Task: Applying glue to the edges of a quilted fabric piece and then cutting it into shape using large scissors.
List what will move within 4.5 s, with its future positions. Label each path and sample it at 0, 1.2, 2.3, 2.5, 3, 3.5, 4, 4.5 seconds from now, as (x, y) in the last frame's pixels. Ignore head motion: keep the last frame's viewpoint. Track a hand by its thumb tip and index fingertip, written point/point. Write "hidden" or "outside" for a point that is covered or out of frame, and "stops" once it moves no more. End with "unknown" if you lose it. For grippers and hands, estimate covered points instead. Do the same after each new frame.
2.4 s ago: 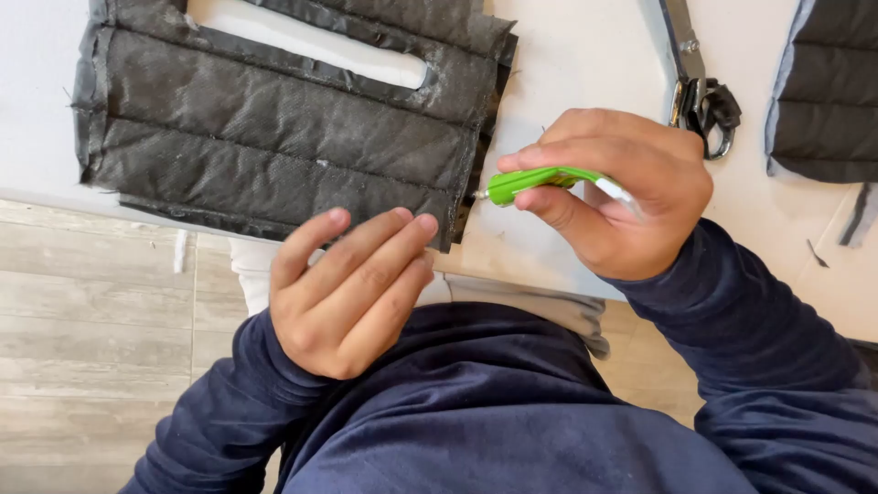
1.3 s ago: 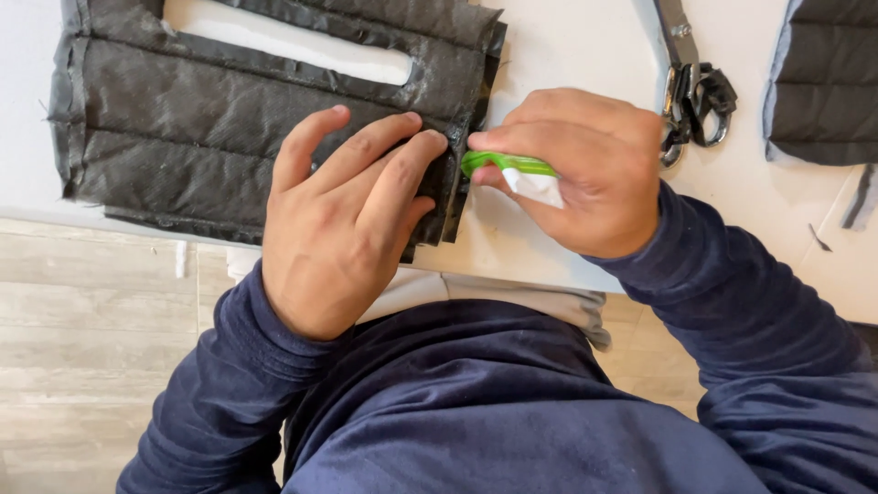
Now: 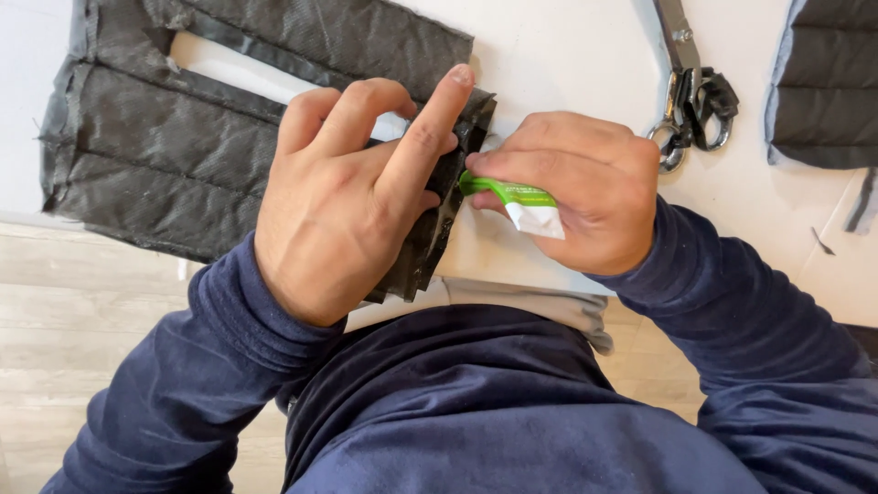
dark quilted fabric piece with a slot: (261, 134) (267, 126) (267, 126) (270, 126) (270, 125) (328, 152) stops
green glue tube: (516, 200) (527, 125) (548, 112) (533, 144) (718, 117) outside outside (845, 46)
left hand: (421, 174)/(454, 74) (433, 116)/(457, 6) (451, 96)/(447, 7) (452, 97)/(452, 8) (431, 90)/(453, 14) outside outside outside
right hand: (464, 194)/(472, 166) (486, 124)/(497, 106) (511, 109)/(520, 89) (493, 141)/(501, 119) (642, 137)/(640, 100) outside outside outside/(875, 10)

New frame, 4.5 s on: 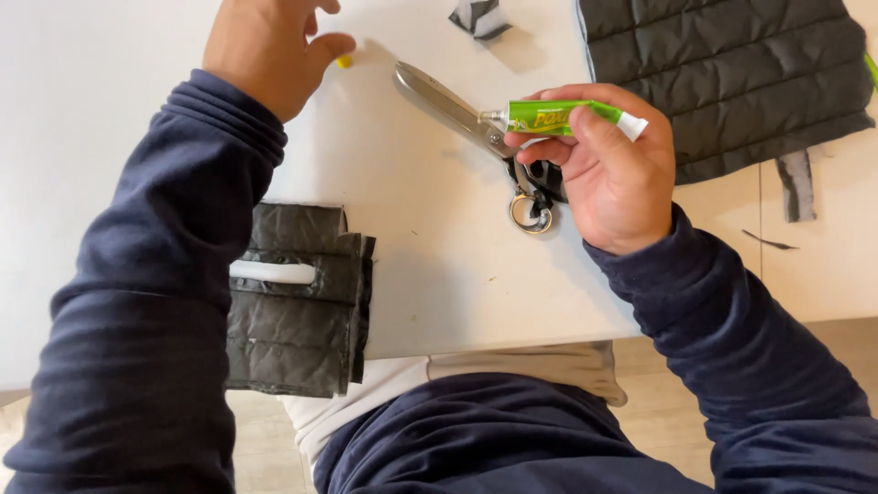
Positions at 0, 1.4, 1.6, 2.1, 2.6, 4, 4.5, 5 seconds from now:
dark quilted fabric piece with a slot: (254, 296) (254, 296) (254, 296) (227, 290) (182, 269) (205, 262) (212, 259) (221, 255)
green glue tube: (565, 118) (535, 151) (562, 113) (508, 73) (484, 53) hidden hidden hidden
small yellow glue cap: (344, 60) hidden (488, 97) (450, 84) (447, 78) hidden hidden hidden
large metal scissors: (497, 143) (497, 143) (497, 143) (497, 143) (483, 134) (416, 344) (403, 330) (400, 327)
left hand: (352, 51)/(340, 15) (453, 154)/(452, 161) (361, 122)/(361, 130) (270, 313)/(235, 320) (143, 332)/(182, 339) (283, 355)/(269, 349) (302, 317)/(283, 323) (305, 304)/(310, 315)
right hand: (571, 115)/(545, 101) (519, 145)/(503, 139) (545, 106)/(554, 99) (525, 62)/(522, 47) (484, 157)/(478, 121) (446, 343)/(417, 330) (439, 327)/(414, 313) (440, 325)/(422, 309)

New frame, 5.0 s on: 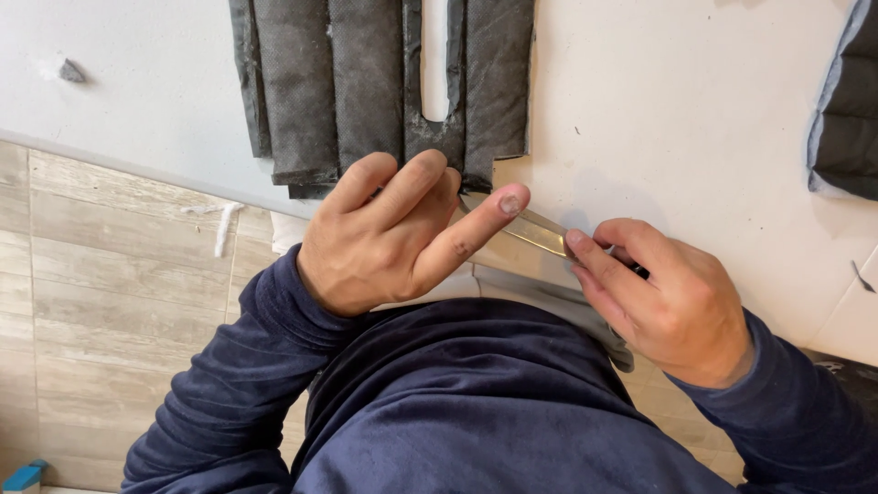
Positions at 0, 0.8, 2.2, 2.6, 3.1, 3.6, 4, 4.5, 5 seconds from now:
large metal scissors: (571, 247) (683, 109) stops
left hand: (451, 175)/(513, 194) (461, 178)/(498, 212) (459, 155)/(477, 120) (450, 132)/(482, 84) (441, 135)/(485, 85) (410, 164)/(343, 96) (411, 165)/(440, 134) (399, 149)/(401, 73) (400, 154)/(393, 59)
right hand: (581, 257)/(576, 233) (612, 134)/(619, 127) (483, 165)/(497, 176) (488, 162)/(501, 174) (501, 213)/(488, 193) (506, 198)/(488, 185) (505, 191)/(485, 185) (506, 191)/(489, 181) (478, 229)/(463, 206)

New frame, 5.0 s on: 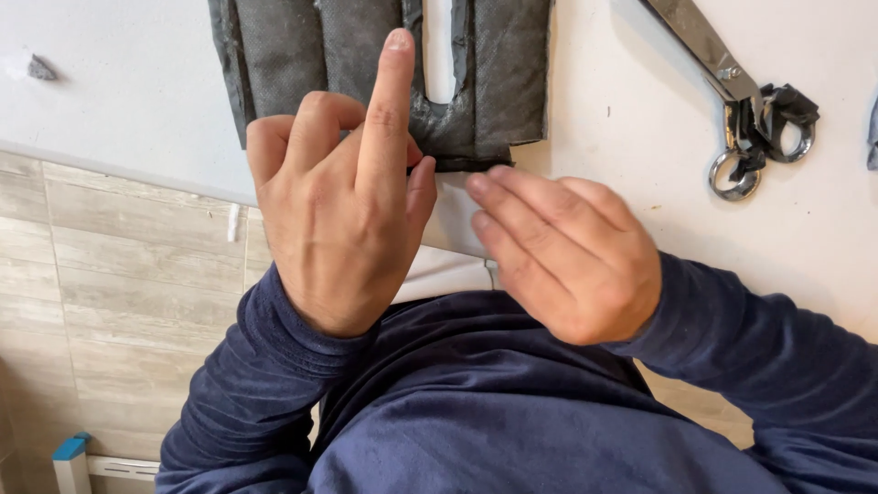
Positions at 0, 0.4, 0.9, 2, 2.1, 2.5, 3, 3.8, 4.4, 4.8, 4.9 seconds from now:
dark quilted fabric piece with a slot: (384, 44) (381, 49) (378, 46) (371, 44) (369, 39) (359, 49) (356, 52) (354, 56) (353, 42) (341, 20) (346, 15)
left hand: (406, 145)/(392, 40) (409, 179)/(338, 94) (360, 169)/(384, 131) (359, 163)/(325, 73) (361, 166)/(323, 73) (360, 179)/(309, 107) (293, 189)/(253, 152) (284, 176)/(215, 146) (236, 198)/(168, 152) (384, 277)/(361, 210) (377, 276)/(338, 200)
right hand: (495, 235)/(477, 207) (471, 215)/(450, 186) (476, 216)/(450, 190) (483, 209)/(469, 181) (478, 241)/(467, 200) (424, 217)/(399, 186) (425, 223)/(398, 184) (413, 221)/(401, 180) (417, 223)/(403, 182) (422, 226)/(402, 186) (426, 226)/(405, 186)

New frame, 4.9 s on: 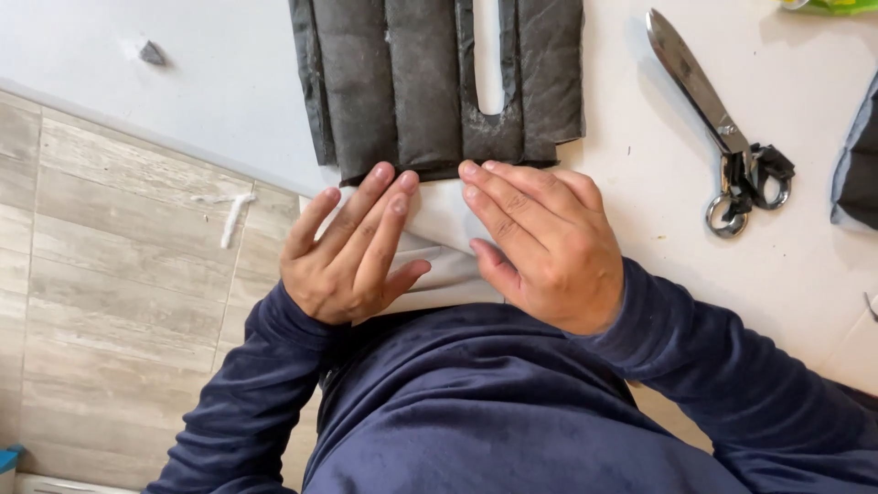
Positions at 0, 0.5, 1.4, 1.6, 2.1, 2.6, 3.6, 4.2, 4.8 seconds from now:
dark quilted fabric piece with a slot: (439, 48) (448, 22) outside outside outside stops
left hand: (428, 269)/(405, 197) (331, 240)/(279, 178) (132, 181)/(70, 179) (205, 207)/(223, 217) (429, 207)/(425, 169) (690, 464)/(687, 239) (619, 404)/(621, 215) (631, 447)/(642, 248) (619, 412)/(616, 208)
right hand: (474, 230)/(464, 192) (611, 218)/(613, 196) (425, 286)/(447, 168) (460, 267)/(483, 160) (580, 323)/(585, 136) (801, 411)/(770, 122) (692, 426)/(659, 216) (680, 441)/(670, 225) (653, 431)/(621, 233)

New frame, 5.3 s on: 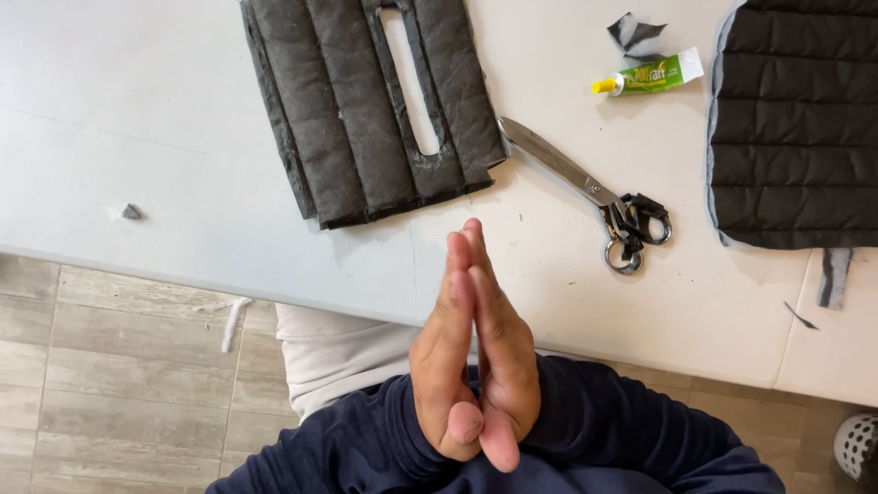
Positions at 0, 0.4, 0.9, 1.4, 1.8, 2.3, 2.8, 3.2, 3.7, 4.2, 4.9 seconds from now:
left hand: (460, 436)/(470, 284) (519, 369)/(508, 333) (397, 332)/(425, 343) (415, 288)/(434, 296) (448, 283)/(456, 278) (443, 290)/(439, 299) (465, 339)/(472, 371) (474, 352)/(480, 361) (469, 340)/(456, 317) (470, 346)/(452, 319) (467, 165)/(477, 184)
right hand: (555, 415)/(507, 238) (553, 288)/(558, 217) (566, 263)/(561, 257) (532, 255)/(526, 257) (505, 276)/(519, 278) (521, 272)/(541, 273) (539, 255)/(531, 272) (539, 255)/(529, 255) (516, 268)/(521, 256) (526, 273)/(520, 259) (538, 279)/(536, 299)

